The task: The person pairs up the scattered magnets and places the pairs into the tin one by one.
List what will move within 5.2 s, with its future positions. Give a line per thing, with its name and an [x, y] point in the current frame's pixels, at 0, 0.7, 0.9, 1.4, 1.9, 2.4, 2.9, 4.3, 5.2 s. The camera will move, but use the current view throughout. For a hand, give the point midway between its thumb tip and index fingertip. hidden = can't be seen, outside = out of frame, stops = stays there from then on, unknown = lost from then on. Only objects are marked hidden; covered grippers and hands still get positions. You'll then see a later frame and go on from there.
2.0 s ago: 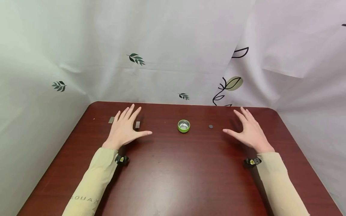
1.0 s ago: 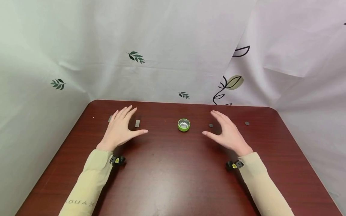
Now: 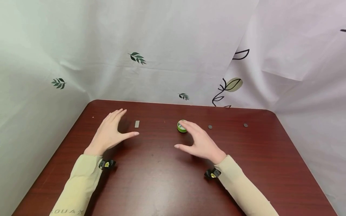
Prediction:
rectangular silver magnet: [111, 118] [111, 118] [111, 118] [111, 118] [111, 118] [111, 119] [115, 124] [128, 129] [136, 133]
rectangular silver magnet: [137, 124] [137, 124] [137, 124] [137, 124] [137, 124] [137, 124] [137, 124] [132, 129] [140, 134]
left hand: [127, 122] [116, 122] [113, 122] [109, 118] [107, 116] [107, 118] [113, 124] [125, 131] [132, 134]
right hand: [175, 135] [156, 140] [152, 137] [144, 125] [135, 120] [132, 124] [132, 124] [130, 129] [138, 136]

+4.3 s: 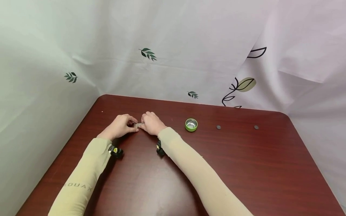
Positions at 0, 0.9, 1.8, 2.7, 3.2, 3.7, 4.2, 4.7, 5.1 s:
rectangular silver magnet: [136, 126] [144, 130] [144, 131] [147, 133] [149, 134] [153, 136] [155, 137] stops
rectangular silver magnet: [139, 125] [148, 131] [151, 131] [151, 131] [153, 134] [157, 136] [159, 137] stops
left hand: [133, 127] [140, 130] [140, 131] [144, 133] [146, 134] [150, 137] [153, 139] stops
right hand: [137, 125] [145, 133] [149, 132] [151, 134] [149, 135] [153, 138] [159, 137] [171, 129] [181, 125]

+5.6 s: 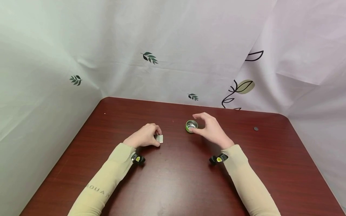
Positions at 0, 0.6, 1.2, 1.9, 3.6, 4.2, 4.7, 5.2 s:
rectangular silver magnet: [158, 139] [158, 139] [160, 139] [161, 139] [163, 140] [163, 139] stops

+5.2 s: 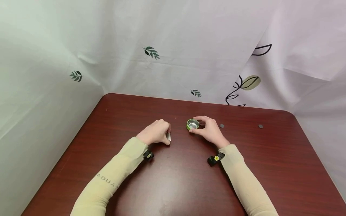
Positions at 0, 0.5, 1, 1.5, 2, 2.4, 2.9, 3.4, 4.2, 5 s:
rectangular silver magnet: [168, 137] [169, 138] [168, 137] [171, 133] [173, 130] [177, 128] [181, 127] [184, 128] [187, 127] [190, 127]
rectangular silver magnet: [169, 137] [170, 137] [170, 137] [173, 133] [175, 130] [180, 128] [184, 127] [187, 128] [189, 127] [192, 127]
left hand: [165, 140] [166, 139] [166, 139] [168, 135] [171, 132] [176, 130] [180, 129] [184, 130] [187, 129] [191, 129]

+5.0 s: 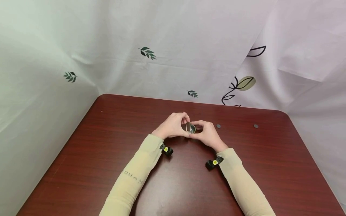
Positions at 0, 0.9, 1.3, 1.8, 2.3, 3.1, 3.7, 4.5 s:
left hand: [188, 130] [187, 128] [183, 127] [184, 128] [187, 127] [191, 127] [198, 129] [208, 135]
right hand: [187, 130] [186, 130] [186, 130] [189, 130] [193, 131] [203, 131] [211, 131] [222, 132]

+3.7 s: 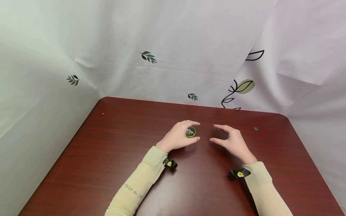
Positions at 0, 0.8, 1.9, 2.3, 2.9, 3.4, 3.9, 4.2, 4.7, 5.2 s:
left hand: [198, 131] [208, 137] [219, 129] [223, 121] [225, 118] [221, 128] [221, 130] [220, 131] [220, 132] [220, 134]
right hand: [211, 133] [222, 134] [239, 128] [250, 123] [260, 119] [259, 120] [259, 123] [258, 127] [256, 129] [252, 133]

